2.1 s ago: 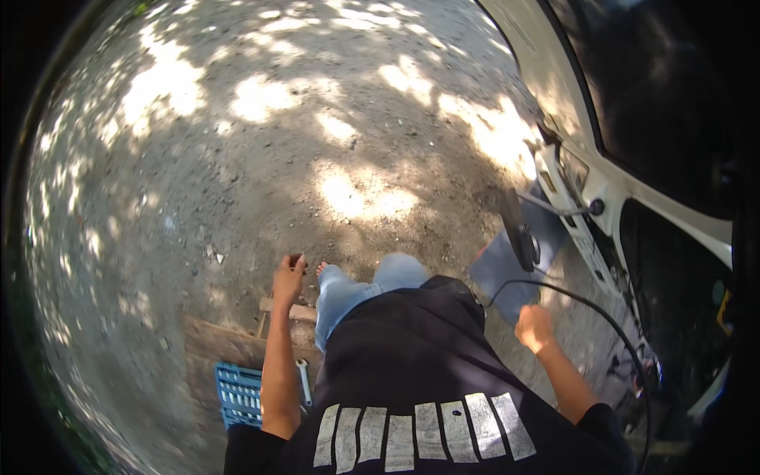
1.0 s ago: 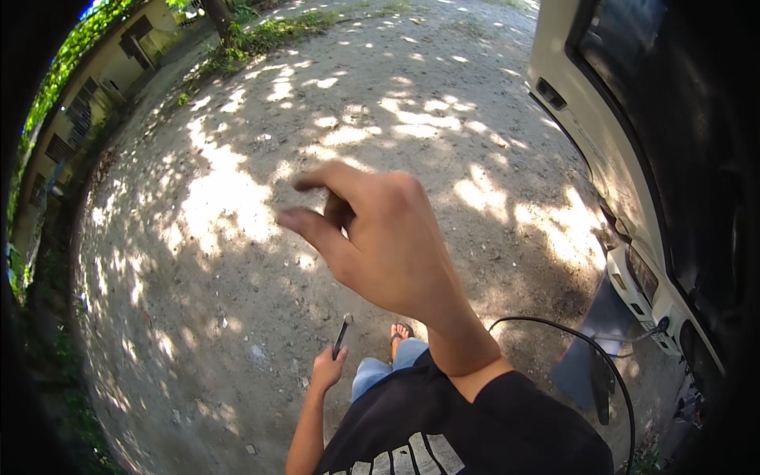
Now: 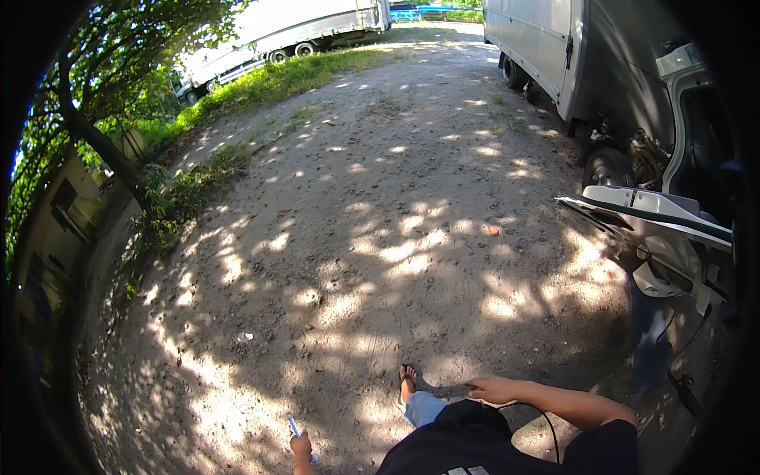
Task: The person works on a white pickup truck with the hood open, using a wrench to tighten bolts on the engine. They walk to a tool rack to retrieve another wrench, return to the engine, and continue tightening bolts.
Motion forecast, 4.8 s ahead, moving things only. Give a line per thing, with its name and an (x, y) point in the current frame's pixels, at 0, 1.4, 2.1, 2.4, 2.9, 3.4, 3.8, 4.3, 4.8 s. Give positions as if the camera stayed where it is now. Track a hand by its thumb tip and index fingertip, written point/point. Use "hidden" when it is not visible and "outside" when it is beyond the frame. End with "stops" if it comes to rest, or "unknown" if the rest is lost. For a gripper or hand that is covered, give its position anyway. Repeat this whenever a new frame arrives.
silver combination wrench: (296, 430) (456, 171) (533, 147) (556, 144) (590, 144) (623, 158) (639, 169) (646, 181) (670, 188)
left hand: (306, 431)/(307, 438) (451, 174)/(447, 178) (529, 144)/(532, 147) (554, 137)/(555, 140) (588, 138)/(587, 142) (609, 137)/(607, 139) (633, 146)/(631, 150) (649, 152)/(649, 153) (659, 164)/(654, 161)
right hand: (467, 397)/(467, 387) (471, 223)/(469, 235) (532, 147)/(535, 152) (556, 145)/(557, 152) (593, 145)/(594, 150) (622, 156)/(622, 160) (636, 165)/(636, 169) (644, 177)/(646, 182) (667, 182)/(668, 192)

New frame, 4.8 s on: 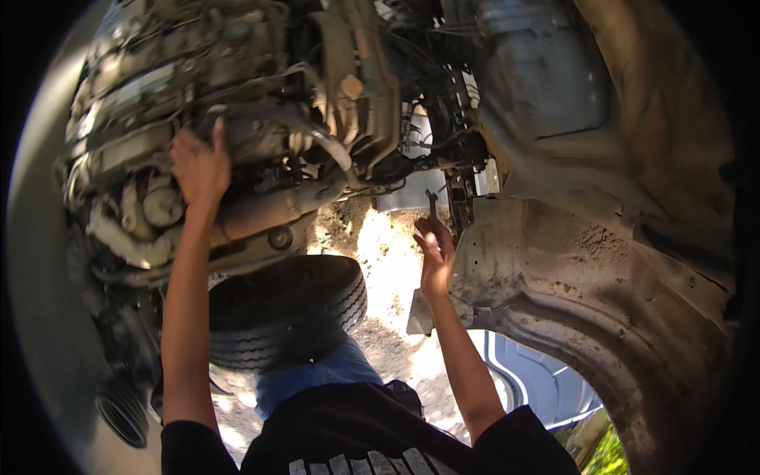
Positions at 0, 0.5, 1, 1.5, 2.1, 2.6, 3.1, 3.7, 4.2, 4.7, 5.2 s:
silver combination wrench: (432, 214) (427, 147) (407, 131) (411, 128) (408, 120) (414, 127) (412, 128) (410, 124) (423, 121) (432, 128) (430, 129)
left hand: (217, 124)/(184, 129) (193, 137)/(173, 131) (181, 138)/(166, 134) (178, 141)/(166, 136) (198, 136)/(184, 136) (194, 138)/(181, 135) (192, 138)/(181, 138) (193, 137)/(181, 139) (187, 138)/(179, 138) (180, 142)/(175, 142) (171, 151)/(162, 149)
right hand: (431, 234)/(431, 218) (424, 144)/(424, 145) (400, 133)/(403, 134) (410, 130)/(411, 133) (405, 135)/(408, 136) (423, 140)/(423, 138) (418, 145)/(417, 143) (417, 141)/(417, 138) (435, 123)/(433, 124) (446, 132)/(444, 133) (446, 133)/(444, 132)

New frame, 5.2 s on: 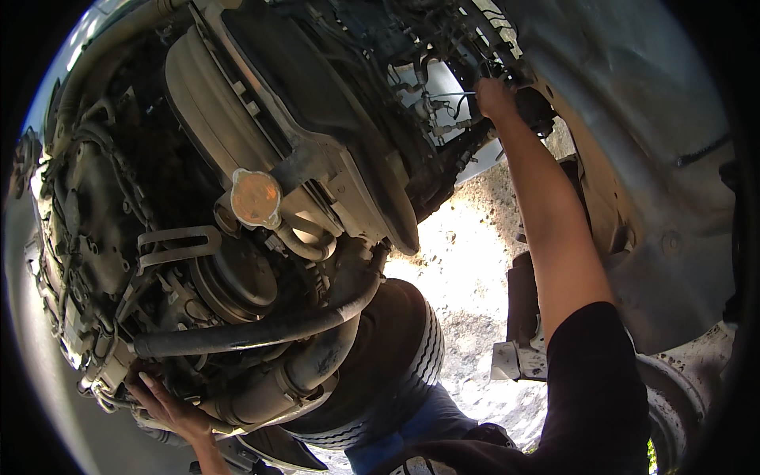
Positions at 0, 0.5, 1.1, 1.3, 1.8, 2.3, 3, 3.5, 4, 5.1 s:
silver combination wrench: (461, 94) (410, 96) (451, 80) (459, 87) (461, 90) (442, 78) (426, 93) (400, 118) (457, 93) (459, 94)
right hand: (485, 93)/(482, 91) (415, 94)/(424, 88) (449, 69)/(443, 86) (467, 76)/(458, 91) (466, 79)/(458, 87) (436, 69)/(438, 84) (423, 95)/(428, 95) (400, 130)/(398, 125) (455, 86)/(449, 97) (455, 88)/(452, 92)

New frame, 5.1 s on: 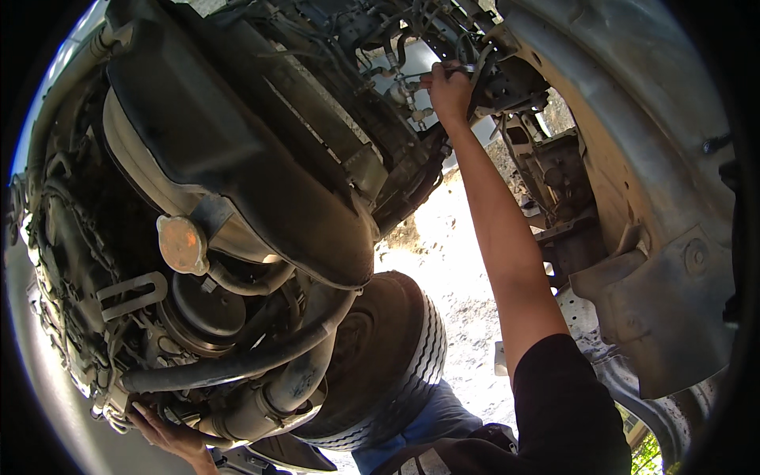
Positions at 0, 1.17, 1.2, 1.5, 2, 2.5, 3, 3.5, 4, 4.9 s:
silver combination wrench: (437, 72) (371, 91) (373, 90) (430, 68) (434, 69) (396, 79) (438, 68) (386, 87) (438, 67) (439, 70)
right hand: (432, 66)/(429, 71) (366, 102)/(372, 91) (366, 100)/(372, 89) (425, 64)/(429, 66) (436, 58)/(433, 64) (391, 76)/(401, 76) (443, 58)/(440, 63) (387, 85)/(395, 80) (445, 58)/(442, 63) (444, 62)/(441, 67)

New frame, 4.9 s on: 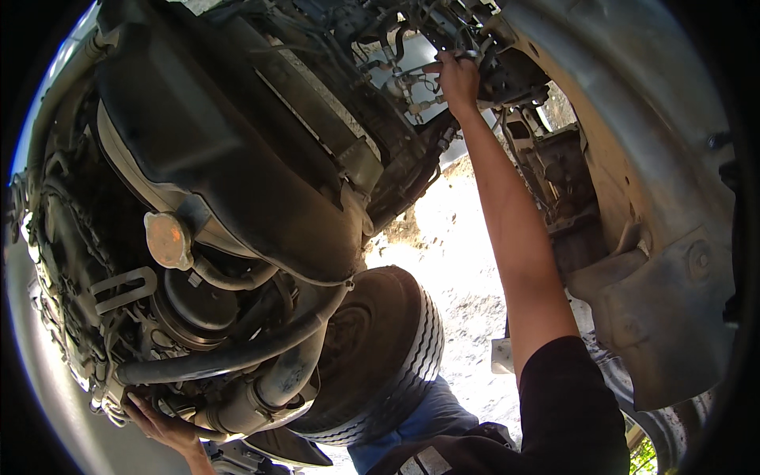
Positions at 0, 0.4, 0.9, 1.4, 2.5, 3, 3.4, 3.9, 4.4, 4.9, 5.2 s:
silver combination wrench: (437, 63) (429, 64) (418, 63) (435, 61) (435, 61) (375, 74) (400, 75) (438, 61) (433, 62) stops
left hand: (138, 402)/(122, 385) (148, 404)/(126, 386) (162, 392)/(139, 377) (133, 394)/(129, 377) (137, 396)/(126, 378) (133, 396)/(129, 378) (140, 399)/(129, 383) (136, 396)/(128, 378) stops
right hand: (442, 55)/(439, 60) (429, 56)/(429, 59) (401, 67)/(412, 72) (442, 50)/(439, 53) (442, 50)/(438, 54) (376, 85)/(380, 69) (392, 78)/(399, 70) (443, 50)/(442, 51) (442, 41)/(438, 47) (431, 43)/(429, 48) (431, 44)/(429, 48)

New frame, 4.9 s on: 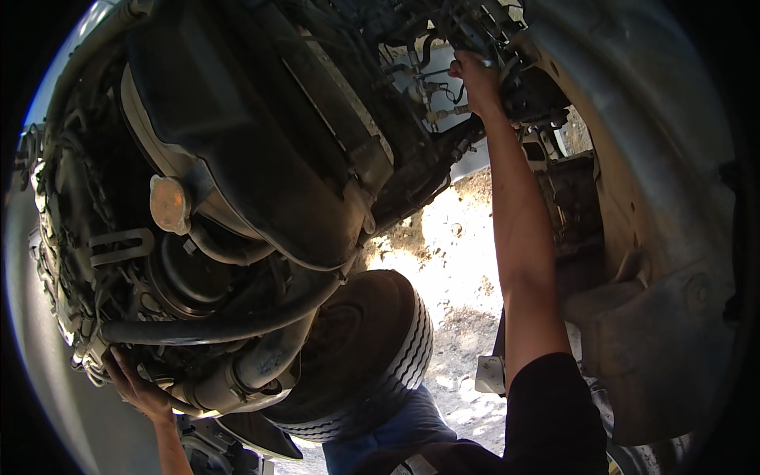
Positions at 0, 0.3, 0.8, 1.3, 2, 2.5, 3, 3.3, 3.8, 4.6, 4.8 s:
silver combination wrench: (454, 70) (454, 71) (481, 106) (442, 350) outside (393, 433) (361, 429) (400, 418) hidden hidden hidden
left hand: (113, 356)/(116, 339) (114, 356)/(113, 340) (113, 352)/(108, 334) (109, 313)/(94, 295) (392, 473)/(392, 468) (379, 440)/(371, 433) (355, 437)/(344, 431) (403, 423)/(393, 413) (489, 413)/(487, 401) (526, 400)/(522, 403) (531, 391)/(528, 395)
right hand: (456, 53)/(453, 58) (456, 54)/(453, 58) (499, 92)/(489, 95) (438, 344)/(429, 342) outside (423, 451)/(428, 444) (402, 470)/(398, 465) (388, 465)/(383, 459) (442, 461)/(436, 460) (536, 427)/(534, 427) (551, 416)/(548, 416)

